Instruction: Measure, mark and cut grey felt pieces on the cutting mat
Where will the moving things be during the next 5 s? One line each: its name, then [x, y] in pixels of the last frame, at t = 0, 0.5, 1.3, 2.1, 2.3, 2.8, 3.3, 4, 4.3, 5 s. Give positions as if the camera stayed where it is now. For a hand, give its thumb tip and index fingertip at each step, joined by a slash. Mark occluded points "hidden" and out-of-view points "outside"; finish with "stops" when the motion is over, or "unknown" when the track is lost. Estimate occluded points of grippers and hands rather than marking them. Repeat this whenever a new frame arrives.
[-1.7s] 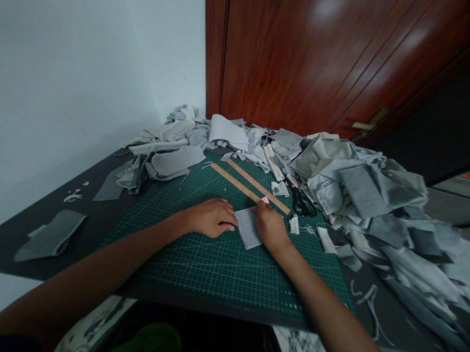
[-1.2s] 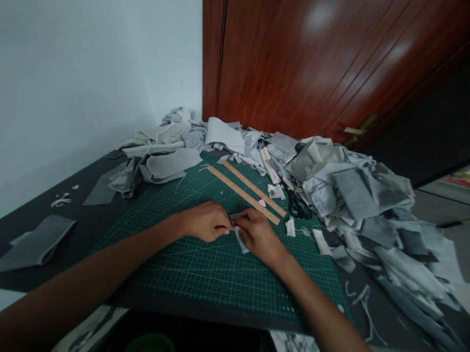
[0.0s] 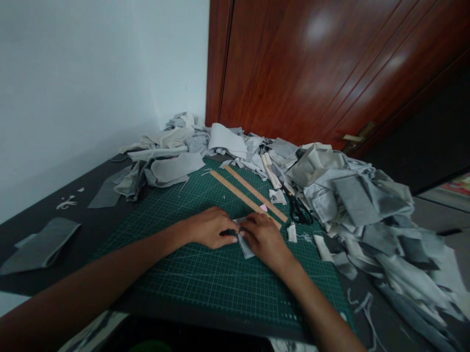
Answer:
small grey felt rectangle: [244, 241] [244, 238] [244, 239] [249, 236] [253, 238] [258, 243] [257, 242] [255, 239] stops
left hand: [234, 241]/[234, 240] [231, 242]/[230, 244] [236, 232]/[234, 237] [246, 244]/[239, 233] [246, 246]/[250, 232] [241, 245]/[261, 240] [242, 245]/[260, 240] [246, 248]/[262, 241] stops
right hand: [244, 233]/[239, 227] [244, 234]/[239, 225] [246, 235]/[241, 227] [247, 258]/[242, 225] [245, 256]/[242, 226] [265, 207]/[257, 215] [262, 206]/[256, 213] [254, 225]/[257, 230] [259, 233]/[261, 234] [262, 218]/[257, 215]

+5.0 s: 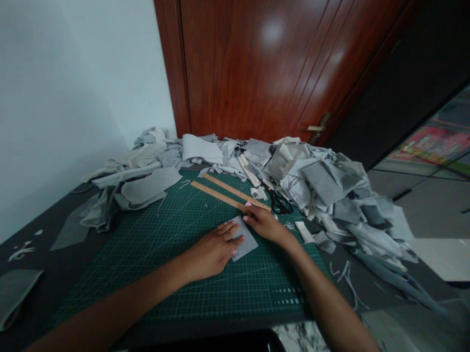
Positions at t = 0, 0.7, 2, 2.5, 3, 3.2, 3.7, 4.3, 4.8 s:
small grey felt rectangle: [244, 238] [242, 239] [232, 218] [228, 220] [226, 225] [225, 223] [233, 221] [240, 226] [240, 228]
left hand: [233, 252]/[246, 240] [230, 261]/[247, 250] [238, 251]/[235, 228] [243, 272]/[241, 233] [223, 265]/[237, 246] [222, 262]/[234, 245] [223, 265]/[237, 238] [237, 294]/[247, 245] [238, 297]/[247, 245]
right hand: [245, 219]/[241, 216] [240, 228]/[238, 219] [241, 224]/[241, 220] [239, 231]/[235, 233] [237, 236]/[233, 240] [231, 238]/[230, 236] [239, 211]/[240, 210] [238, 218]/[241, 215] [241, 215]/[243, 217]

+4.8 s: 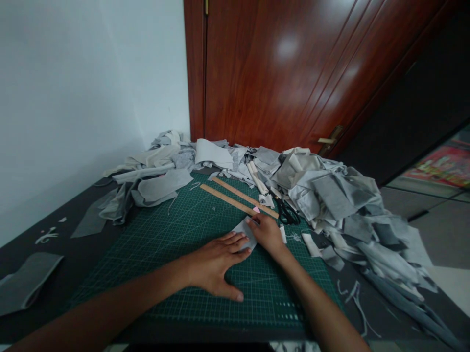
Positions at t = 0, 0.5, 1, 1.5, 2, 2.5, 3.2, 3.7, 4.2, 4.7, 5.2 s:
small grey felt rectangle: [246, 234] [243, 228] [237, 232] [236, 231] [235, 231] [235, 230] [237, 230] [240, 240] [242, 240] [240, 240] [239, 239]
left hand: [241, 304]/[252, 252] [244, 301]/[252, 250] [238, 302]/[251, 254] [226, 258]/[231, 248] [222, 254]/[229, 246] [221, 245]/[228, 243] [229, 237]/[234, 241] [230, 235]/[232, 239] [234, 247]/[237, 250] [235, 248]/[237, 249] [232, 245]/[230, 247]
right hand: [248, 220]/[250, 223] [249, 222]/[247, 224] [241, 236]/[239, 240] [241, 236]/[238, 239] [237, 239]/[235, 244] [236, 239]/[234, 243] [234, 243]/[232, 245] [247, 243]/[237, 249] [251, 245]/[238, 247] [251, 248]/[240, 250] [253, 250]/[245, 242]

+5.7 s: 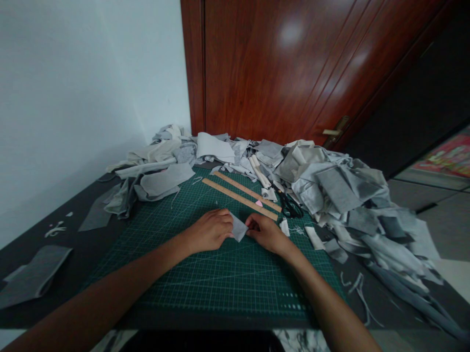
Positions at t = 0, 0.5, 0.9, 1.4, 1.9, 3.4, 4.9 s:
left hand: [232, 235]/[230, 237] [231, 235]/[231, 238] [236, 239]/[232, 238] [242, 236]/[233, 237] [241, 238]/[238, 231] [236, 243]/[248, 238] [237, 243]/[245, 240]
right hand: [248, 234]/[245, 229] [250, 230]/[245, 229] [252, 229]/[243, 233] [248, 232]/[244, 236] [242, 223]/[235, 225] [245, 209]/[243, 203] [242, 220]/[244, 229]

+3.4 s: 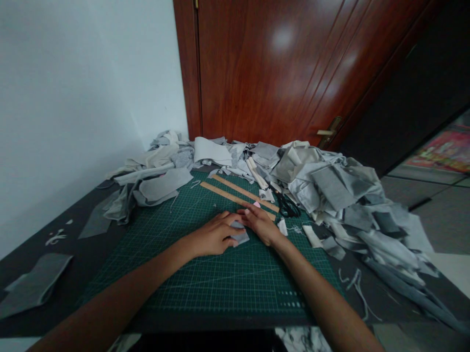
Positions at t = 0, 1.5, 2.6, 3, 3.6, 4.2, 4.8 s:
left hand: [235, 244]/[247, 239] [236, 244]/[244, 241] [240, 257]/[245, 239] [241, 241]/[246, 240] [237, 245]/[244, 233] [238, 245]/[231, 246] [234, 225]/[231, 231]
right hand: [243, 210]/[241, 205] [240, 222]/[243, 231] [246, 235]/[243, 238] [243, 236]/[242, 231] [246, 234]/[244, 236] [243, 230]/[242, 233] [241, 222]/[239, 225]

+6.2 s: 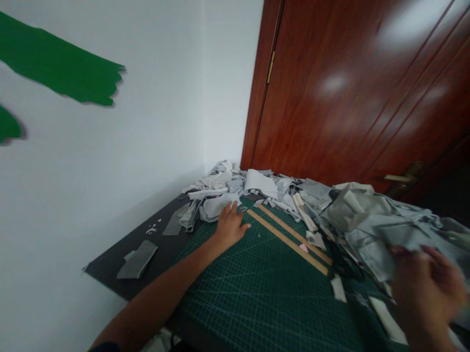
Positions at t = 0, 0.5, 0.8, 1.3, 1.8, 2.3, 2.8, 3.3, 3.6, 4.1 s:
long light grey felt piece: [217, 205] [224, 201] [225, 201] [254, 216] [271, 260] [277, 268] [265, 267] [260, 265] [257, 273] [263, 269]
short grey felt piece: hidden hidden hidden [217, 212] [217, 212] [217, 212] [217, 212] [231, 209] [271, 247] [310, 252]
left hand: [251, 227]/[247, 216] [234, 217]/[232, 209] [233, 215]/[230, 209] [251, 209]/[249, 200] [268, 246]/[269, 232] [274, 284]/[273, 276] [265, 250]/[259, 249] [232, 211]/[231, 215] [266, 227]/[268, 228] [262, 262]/[261, 257]

